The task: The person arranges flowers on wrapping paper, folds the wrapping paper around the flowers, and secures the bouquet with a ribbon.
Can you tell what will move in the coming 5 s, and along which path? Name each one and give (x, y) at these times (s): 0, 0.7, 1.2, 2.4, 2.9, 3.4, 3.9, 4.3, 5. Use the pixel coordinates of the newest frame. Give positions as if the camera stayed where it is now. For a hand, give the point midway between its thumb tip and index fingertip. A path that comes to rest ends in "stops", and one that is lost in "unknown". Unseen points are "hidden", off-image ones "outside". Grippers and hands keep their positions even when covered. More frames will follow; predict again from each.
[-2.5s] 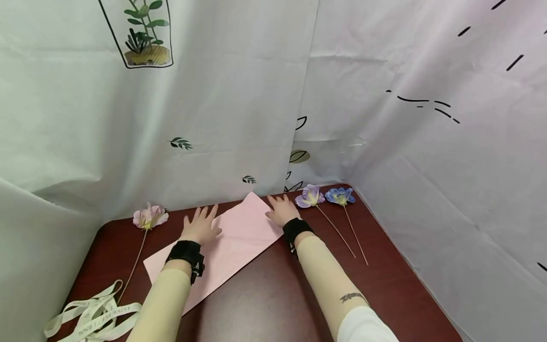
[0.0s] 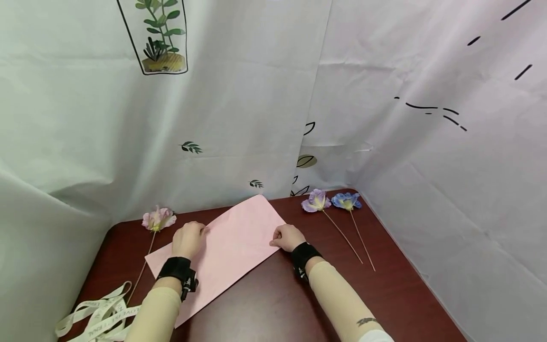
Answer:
pink and light blue wrapping paper: (226, 251) (232, 243) (238, 241) (239, 247) (239, 244) (237, 241) (241, 242) (248, 246) (248, 248)
left hand: (206, 232) (221, 225) (234, 232) (211, 237) (211, 232) (203, 231) (197, 229) (244, 257) (242, 265)
right hand: (274, 245) (262, 228) (243, 217) (247, 236) (253, 242) (260, 240) (282, 247) (295, 250) (275, 235)

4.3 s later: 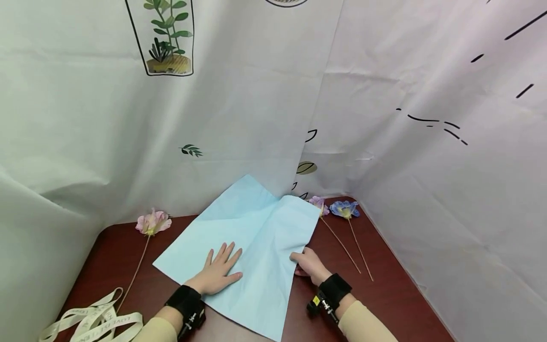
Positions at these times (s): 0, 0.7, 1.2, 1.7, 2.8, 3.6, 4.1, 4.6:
left hand: (242, 264) (239, 272) (235, 274) (235, 276) (227, 263) (221, 269) stops
right hand: (294, 257) (273, 241) (273, 247) (276, 251) (295, 245) (296, 245) unknown

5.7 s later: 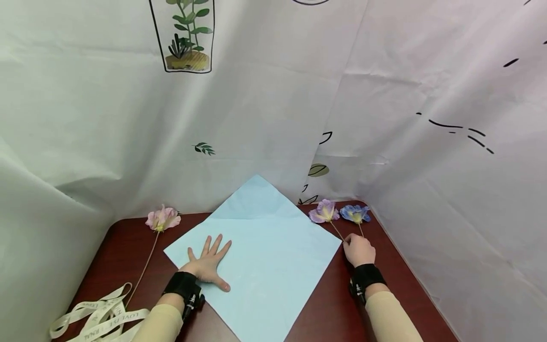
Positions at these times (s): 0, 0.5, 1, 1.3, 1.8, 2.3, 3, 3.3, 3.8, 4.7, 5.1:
purple flower: (327, 218) (303, 197) (259, 205) (263, 208) (274, 213) (270, 209) (263, 211) stops
right hand: (349, 245) (308, 229) (267, 225) (270, 229) (275, 236) (274, 236) (266, 235) (264, 233) (266, 233) (264, 238) (264, 238)

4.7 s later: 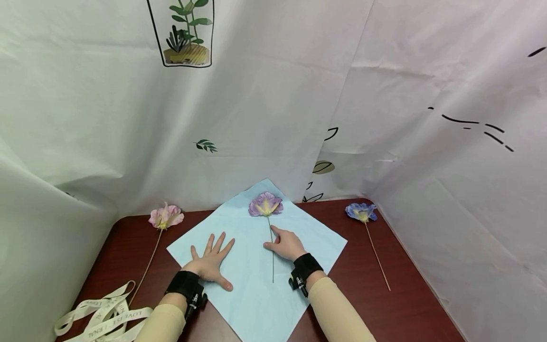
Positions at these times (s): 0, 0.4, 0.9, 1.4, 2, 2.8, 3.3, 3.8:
right hand: (268, 237) (268, 237) (269, 234) (270, 233) (274, 231) (356, 228) (384, 243) (375, 245)

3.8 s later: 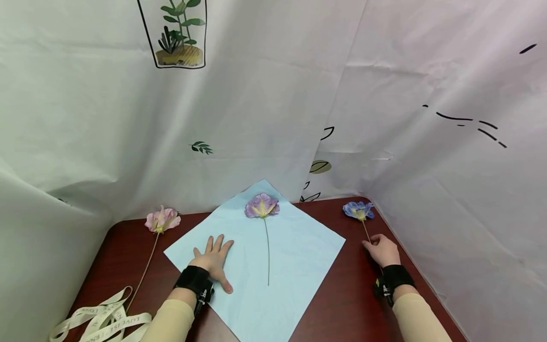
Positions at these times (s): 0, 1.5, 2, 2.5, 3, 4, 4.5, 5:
blue flower: (361, 217) (365, 217) (368, 201) (313, 196) (266, 201) (263, 205) stops
right hand: (373, 244) (379, 247) (365, 234) (313, 232) (268, 236) (265, 240) stops

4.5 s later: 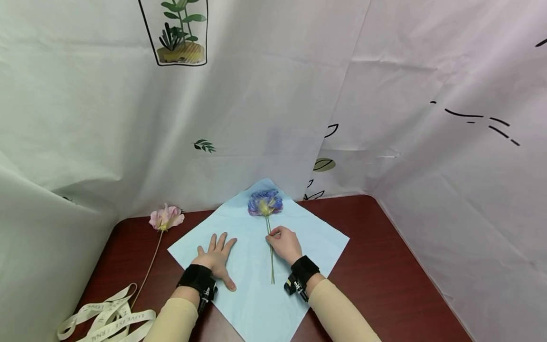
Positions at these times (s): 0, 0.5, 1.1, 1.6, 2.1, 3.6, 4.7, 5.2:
right hand: (269, 239) (269, 240) (270, 242) (268, 241) (268, 241) (303, 239) (308, 247) (308, 247)

